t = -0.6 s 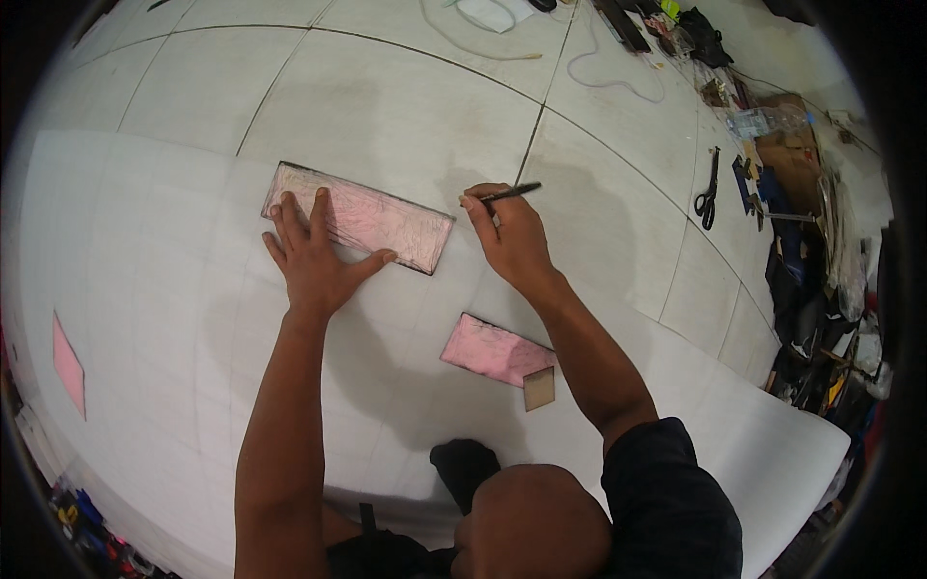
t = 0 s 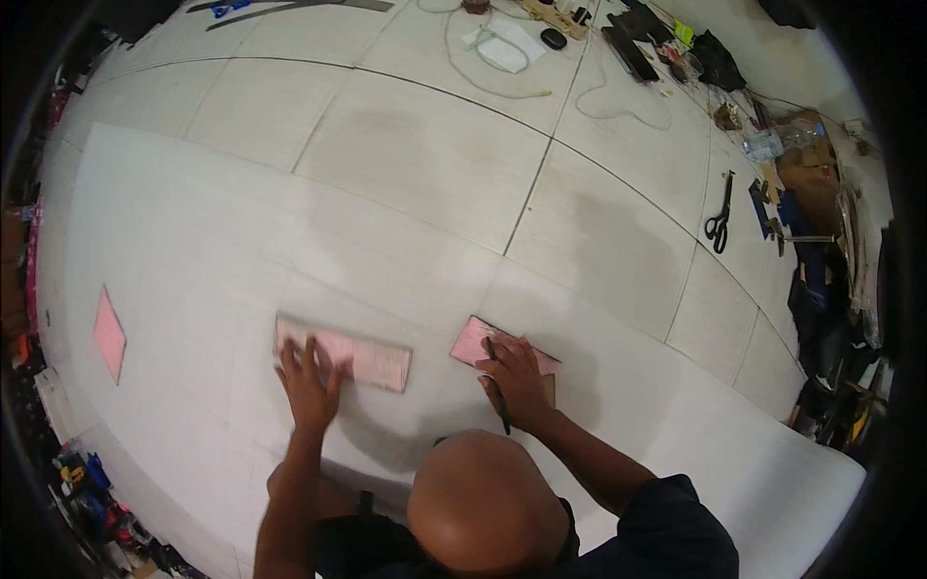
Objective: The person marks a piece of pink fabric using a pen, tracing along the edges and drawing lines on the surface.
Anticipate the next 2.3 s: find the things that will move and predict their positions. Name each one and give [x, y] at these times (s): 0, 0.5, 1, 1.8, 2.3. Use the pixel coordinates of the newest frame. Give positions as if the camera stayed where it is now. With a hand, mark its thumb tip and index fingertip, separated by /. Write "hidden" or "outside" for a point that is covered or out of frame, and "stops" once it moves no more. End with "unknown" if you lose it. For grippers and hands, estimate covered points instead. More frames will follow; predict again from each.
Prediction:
long pink rectangular pattern piece: [343, 353] [332, 441] [335, 444] [333, 489] [365, 496]
black pen: [497, 385] [378, 367] [311, 420] [335, 487] [372, 499]
left hand: [342, 367]/[310, 338] [234, 539]/[223, 534] [394, 575]/outside [395, 565]/[389, 573] [377, 569]/[370, 578]
right hand: [485, 379]/[480, 364] [362, 379]/[355, 361] [319, 433]/[304, 417] [328, 489]/[321, 471] [364, 503]/[353, 486]

